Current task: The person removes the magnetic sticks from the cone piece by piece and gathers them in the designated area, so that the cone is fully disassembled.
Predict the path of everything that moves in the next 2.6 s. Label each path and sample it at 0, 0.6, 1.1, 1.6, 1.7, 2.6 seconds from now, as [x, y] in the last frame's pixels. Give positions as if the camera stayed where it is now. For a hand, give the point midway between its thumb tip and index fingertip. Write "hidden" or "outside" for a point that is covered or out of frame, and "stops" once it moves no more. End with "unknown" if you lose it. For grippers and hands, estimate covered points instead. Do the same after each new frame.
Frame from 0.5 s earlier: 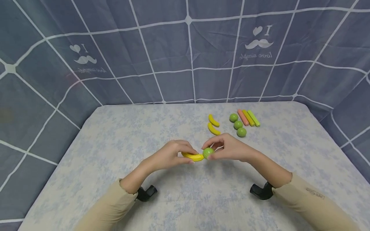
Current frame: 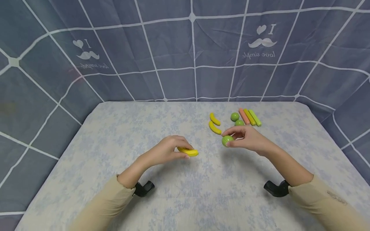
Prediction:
yellow toy banana: [188, 152] [193, 146] [203, 142] [211, 139] stops
small round green fruit: [227, 141] [247, 134] [248, 139] [247, 140] stops
left hand: [189, 156] [194, 149] [203, 143] [211, 141] [213, 140] [201, 135]
right hand: [223, 141] [245, 133] [244, 137] [242, 139] [243, 140] [252, 133]

